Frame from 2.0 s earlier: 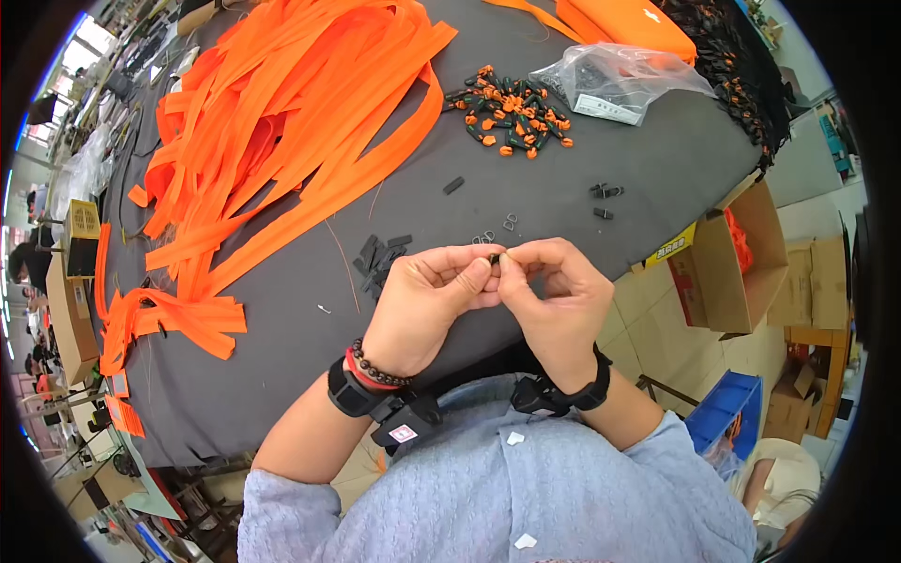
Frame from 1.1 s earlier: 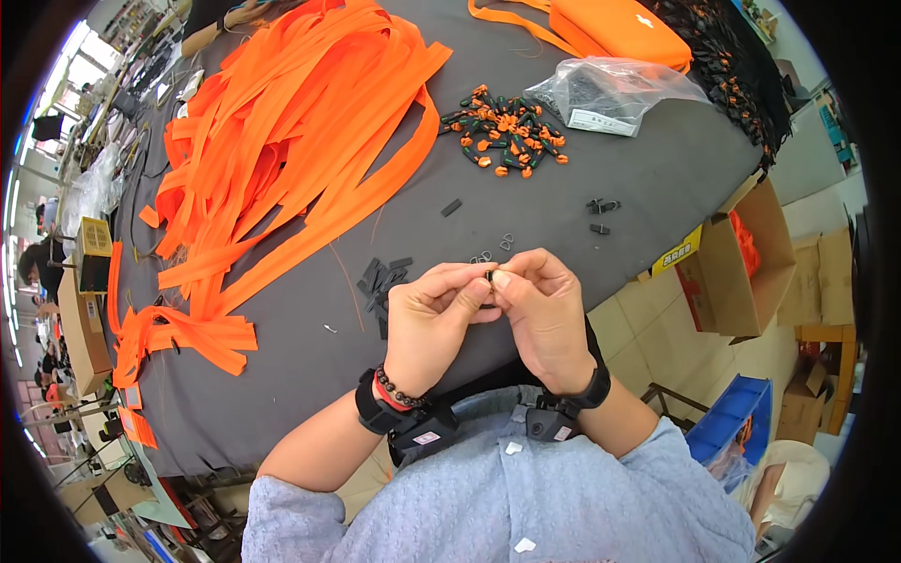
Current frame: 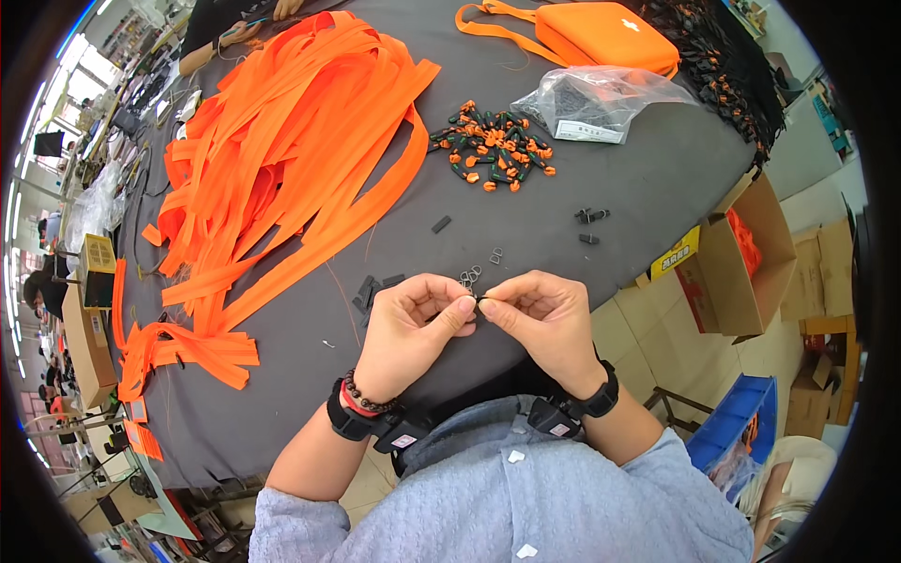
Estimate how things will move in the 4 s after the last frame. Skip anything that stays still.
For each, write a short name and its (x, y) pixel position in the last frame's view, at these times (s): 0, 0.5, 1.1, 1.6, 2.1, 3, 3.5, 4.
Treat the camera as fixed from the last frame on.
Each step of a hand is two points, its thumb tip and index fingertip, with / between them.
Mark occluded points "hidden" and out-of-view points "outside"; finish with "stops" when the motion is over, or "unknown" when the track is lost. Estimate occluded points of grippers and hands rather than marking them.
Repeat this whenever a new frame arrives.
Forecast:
short black strip: (479, 301) (490, 314) (494, 315) (529, 278) (608, 235) stops
small metal D-ring: (476, 303) (487, 314) (489, 315) hidden hidden (611, 235) stops
short black strip: hidden hidden hidden hidden hidden (505, 279) (516, 282) (495, 302)
left hand: (468, 302)/(467, 298) (477, 310)/(484, 317) (478, 309)/(486, 316) (451, 293)/(457, 284) (396, 286)/(387, 274) (449, 296)/(446, 279) (459, 285)/(447, 279) (470, 303)/(478, 296)
right hand: (490, 305)/(489, 299) (491, 323)/(487, 305) (495, 325)/(492, 310) (533, 288)/(536, 271) (612, 243)/(619, 220) (520, 280)/(516, 275) (526, 290)/(525, 279) (513, 312)/(512, 302)

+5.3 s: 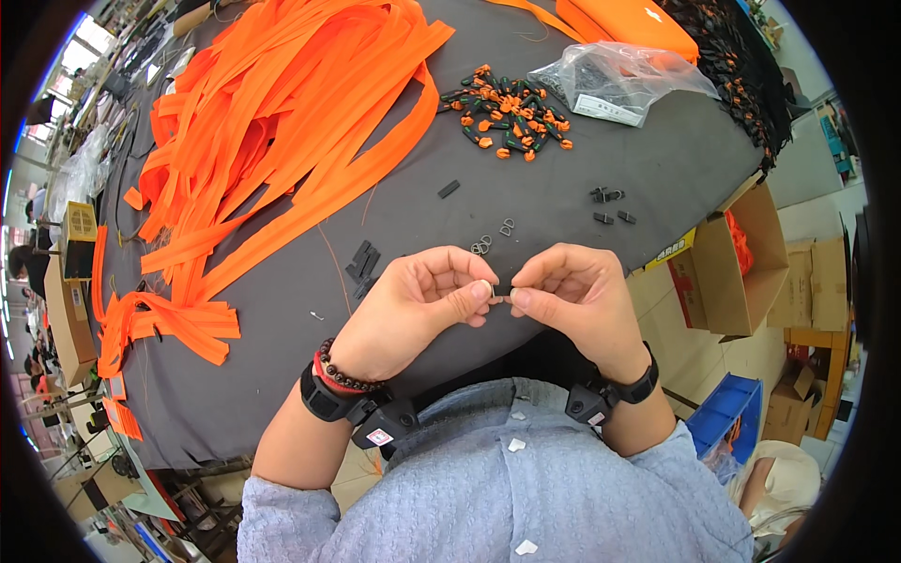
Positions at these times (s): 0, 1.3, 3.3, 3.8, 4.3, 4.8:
short black strip: (500, 298) (521, 267) hidden hidden hidden hidden
small metal D-ring: (496, 298) (521, 267) hidden hidden hidden hidden
left hand: (484, 287)/(492, 282) (467, 275)/(467, 244) (486, 248)/(482, 238) (493, 258)/(496, 251) (484, 244)/(496, 231) (477, 247)/(488, 235)
right hand: (519, 299)/(518, 282) (535, 276)/(535, 264) (513, 267)/(514, 252) (510, 259)/(511, 249) (515, 261)/(518, 240) (508, 264)/(509, 239)

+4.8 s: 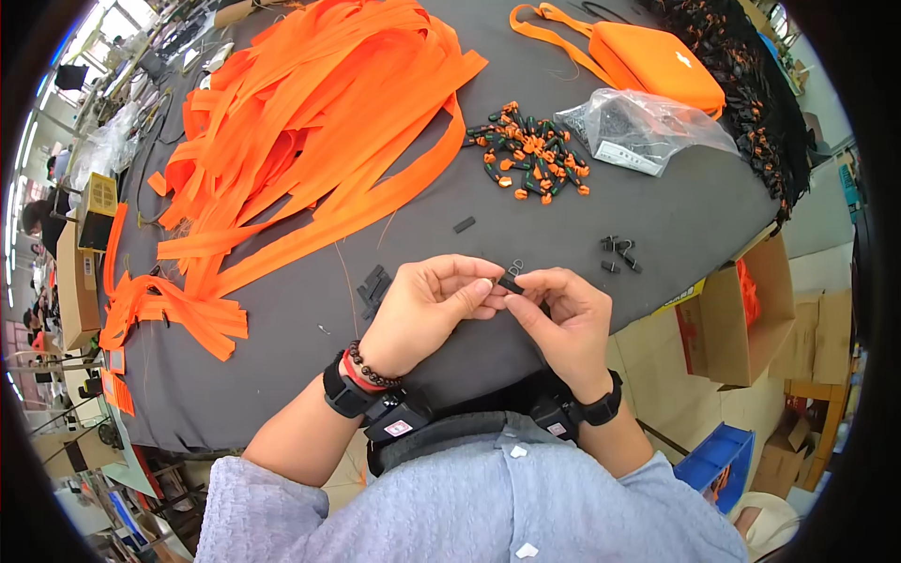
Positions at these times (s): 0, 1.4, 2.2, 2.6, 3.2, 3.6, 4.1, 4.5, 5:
short black strip: (511, 284) (500, 297) (512, 314) (635, 273) stops
small metal D-ring: (503, 277) (498, 298) (506, 312) hidden hidden hidden hidden hidden hidden
short black strip: hidden hidden hidden hidden (486, 321) (539, 293) (523, 298) (506, 296) (507, 302)
left hand: (487, 283)/(499, 272) (491, 298)/(501, 285) (491, 311)/(498, 306) (442, 329)/(437, 313) (476, 323)/(470, 320) (480, 284)/(477, 273) (493, 288)/(493, 278) (491, 293)/(504, 279) (497, 307)/(505, 290)
right hand: (514, 303)/(518, 279) (513, 294)/(506, 290) (513, 324)/(514, 302) (627, 284)/(636, 266) (495, 334)/(493, 315) (549, 301)/(549, 291) (530, 314)/(531, 295) (514, 307)/(513, 295) (521, 313)/(520, 304)

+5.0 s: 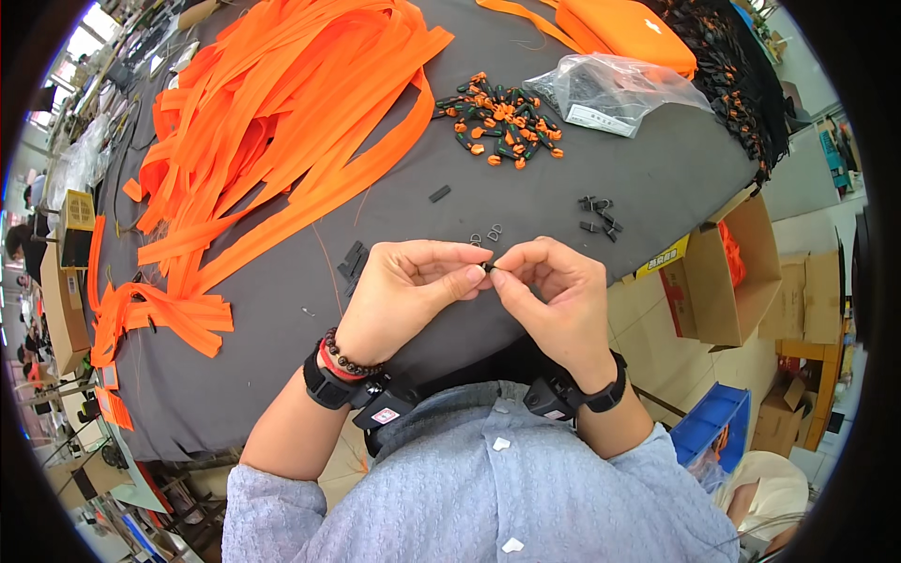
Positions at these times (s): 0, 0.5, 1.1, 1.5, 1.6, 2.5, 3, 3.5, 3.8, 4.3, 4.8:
short black strip: (487, 267) (485, 273) (489, 282) (487, 286) hidden hidden hidden (491, 311) (489, 312) (493, 324) (496, 320)
small metal D-ring: (483, 267) (484, 273) (486, 281) hidden hidden hidden hidden (480, 312) (480, 314) (486, 325) (489, 321)
left hand: (477, 273)/(483, 255) (482, 277)/(485, 265) (476, 281)/(479, 274) (480, 287)/(482, 285) (469, 280)/(466, 288) (445, 272)/(445, 271) (452, 290)/(450, 292) (475, 308)/(475, 318) (477, 311)/(473, 322) (476, 319)/(479, 329) (482, 315)/(484, 325)
right hand: (502, 277)/(500, 268) (497, 278)/(494, 271) (503, 286)/(498, 277) (493, 287)/(489, 280) (481, 282)/(476, 279) (465, 285)/(463, 283) (473, 303)/(473, 292) (492, 320)/(484, 304) (489, 324)/(481, 307) (494, 336)/(491, 319) (497, 331)/(495, 315)

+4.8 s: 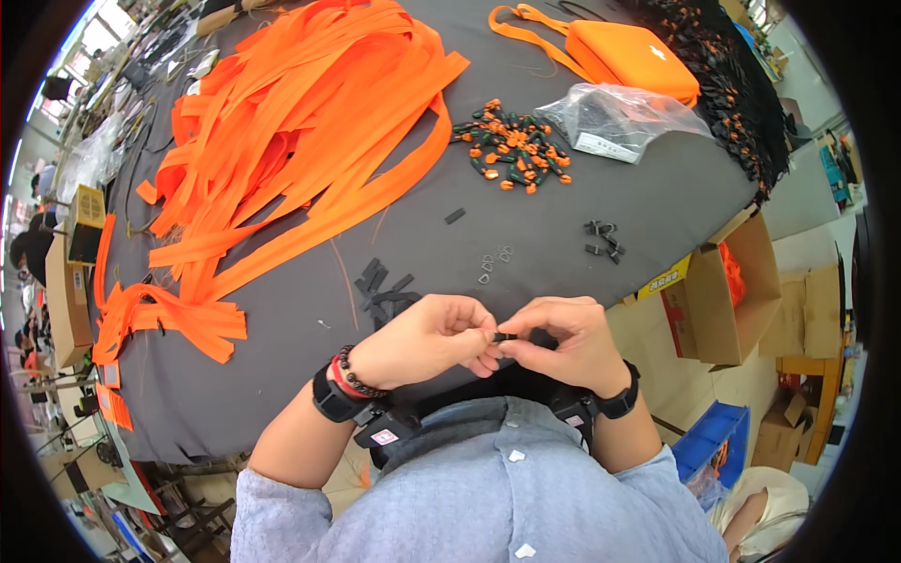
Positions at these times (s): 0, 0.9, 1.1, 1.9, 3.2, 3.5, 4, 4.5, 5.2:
short black strip: hidden (475, 300) (490, 307) (522, 282) (510, 302) (512, 306) (505, 300) stops
left hand: (492, 331)/(494, 341) (462, 302)/(461, 293) (482, 308)/(479, 293) (485, 288)/(478, 280) (497, 306)/(507, 290) (504, 314)/(512, 292) (497, 307)/(509, 290) (494, 313)/(497, 294) (485, 299)/(490, 290)
right hand: (506, 347)/(505, 332) (504, 316)/(502, 290) (505, 310)/(503, 296) (530, 297)/(528, 279) (525, 303)/(541, 290) (524, 310)/(544, 295) (519, 305)/(546, 293) (517, 310)/(545, 295) (515, 314)/(519, 297)

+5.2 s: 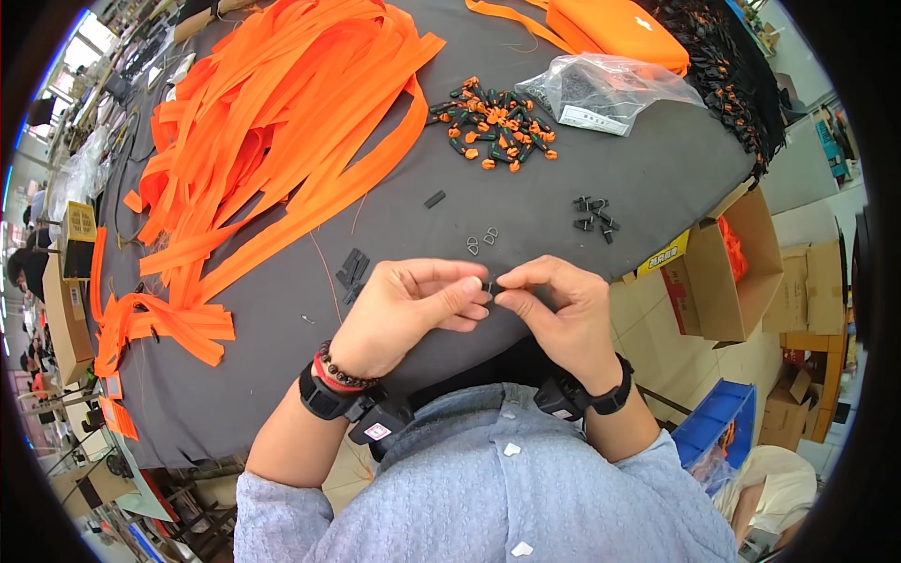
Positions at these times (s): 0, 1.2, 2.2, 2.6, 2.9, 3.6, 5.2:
short black strip: (493, 287) (457, 290) hidden hidden hidden hidden hidden
small metal D-ring: (490, 286) (457, 294) hidden hidden hidden hidden hidden
short black strip: hidden hidden (508, 269) (493, 264) (493, 269) hidden (604, 219)
left hand: (470, 284)/(476, 274) (451, 293)/(447, 284) (473, 252)/(473, 246) (480, 265)/(490, 253) (482, 270)/(493, 257) (488, 286)/(491, 275) (405, 296)/(398, 284)
right hand: (504, 298)/(507, 280) (467, 307)/(462, 278) (520, 278)/(516, 264) (507, 273)/(504, 262) (507, 277)/(505, 267) (502, 288)/(497, 283) (605, 231)/(617, 211)

